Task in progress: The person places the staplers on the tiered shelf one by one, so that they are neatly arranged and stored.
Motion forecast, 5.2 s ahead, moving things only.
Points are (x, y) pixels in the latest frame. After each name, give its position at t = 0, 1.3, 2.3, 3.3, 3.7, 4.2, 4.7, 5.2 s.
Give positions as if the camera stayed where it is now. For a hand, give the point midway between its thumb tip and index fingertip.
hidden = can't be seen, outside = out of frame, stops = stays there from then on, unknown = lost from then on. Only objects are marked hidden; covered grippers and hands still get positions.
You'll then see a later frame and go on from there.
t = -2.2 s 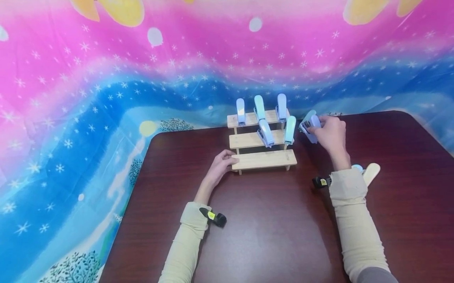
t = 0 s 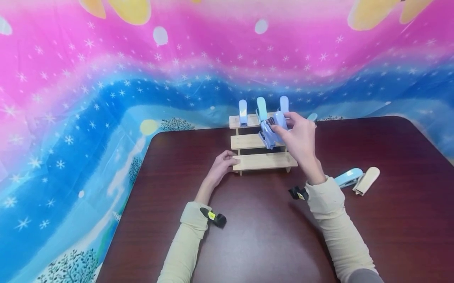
lavender stapler: (277, 128) (249, 133) (250, 137) stops
light blue stapler: (348, 178) (348, 178) (348, 178) (348, 178) (344, 182) (336, 174) (325, 162) (305, 162)
right hand: (279, 119) (251, 133) (274, 117) (338, 163) (340, 168) (332, 160) (323, 157) (303, 156)

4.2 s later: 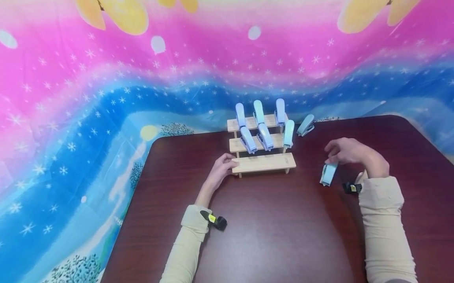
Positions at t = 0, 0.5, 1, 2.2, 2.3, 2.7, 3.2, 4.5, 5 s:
light blue stapler: (329, 172) (319, 161) (300, 161) (292, 163) stops
cream stapler: (361, 178) (361, 178) (361, 178) (361, 178) (361, 178) (361, 178) (361, 178) (364, 180) (358, 160)
right hand: (330, 160) (321, 157) (301, 157) (293, 158) (294, 158) (293, 156) (291, 154) (368, 168) (361, 158)

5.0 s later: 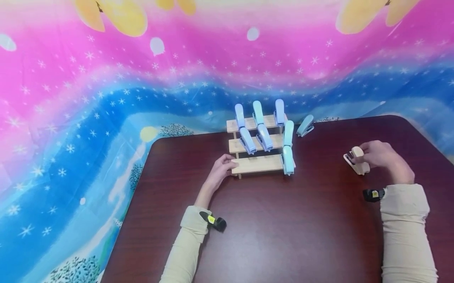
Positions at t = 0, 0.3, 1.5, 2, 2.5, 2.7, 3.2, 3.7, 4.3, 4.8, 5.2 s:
cream stapler: (358, 161) (352, 146) (287, 148) (276, 160) (272, 163) stops
right hand: (361, 158) (357, 143) (291, 141) (280, 153) (274, 158) (272, 160) (273, 158) (271, 157) (272, 160) (273, 151) (309, 117)

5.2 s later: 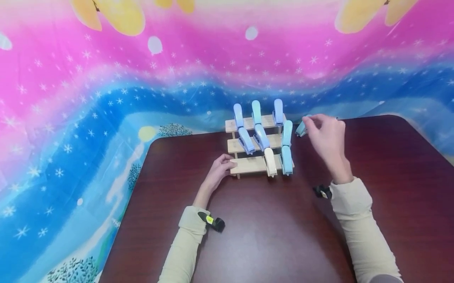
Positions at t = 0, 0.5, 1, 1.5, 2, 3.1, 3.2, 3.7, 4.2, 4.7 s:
light blue stapler: (302, 128) (302, 128) (304, 125) (304, 124) (308, 122) (315, 110) (314, 109) (307, 108) (284, 119) (262, 150)
right hand: (308, 117) (320, 115) (313, 118) (308, 122) (313, 125) (324, 104) (324, 104) (316, 104) (292, 116) (271, 150)

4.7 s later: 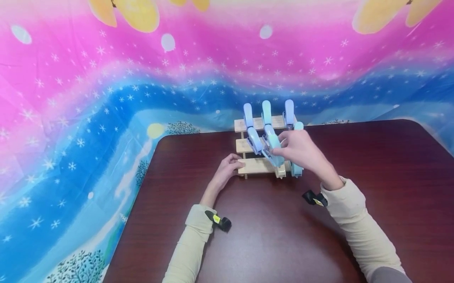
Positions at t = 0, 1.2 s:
light blue stapler: (273, 151) (260, 163)
right hand: (281, 151) (265, 165)

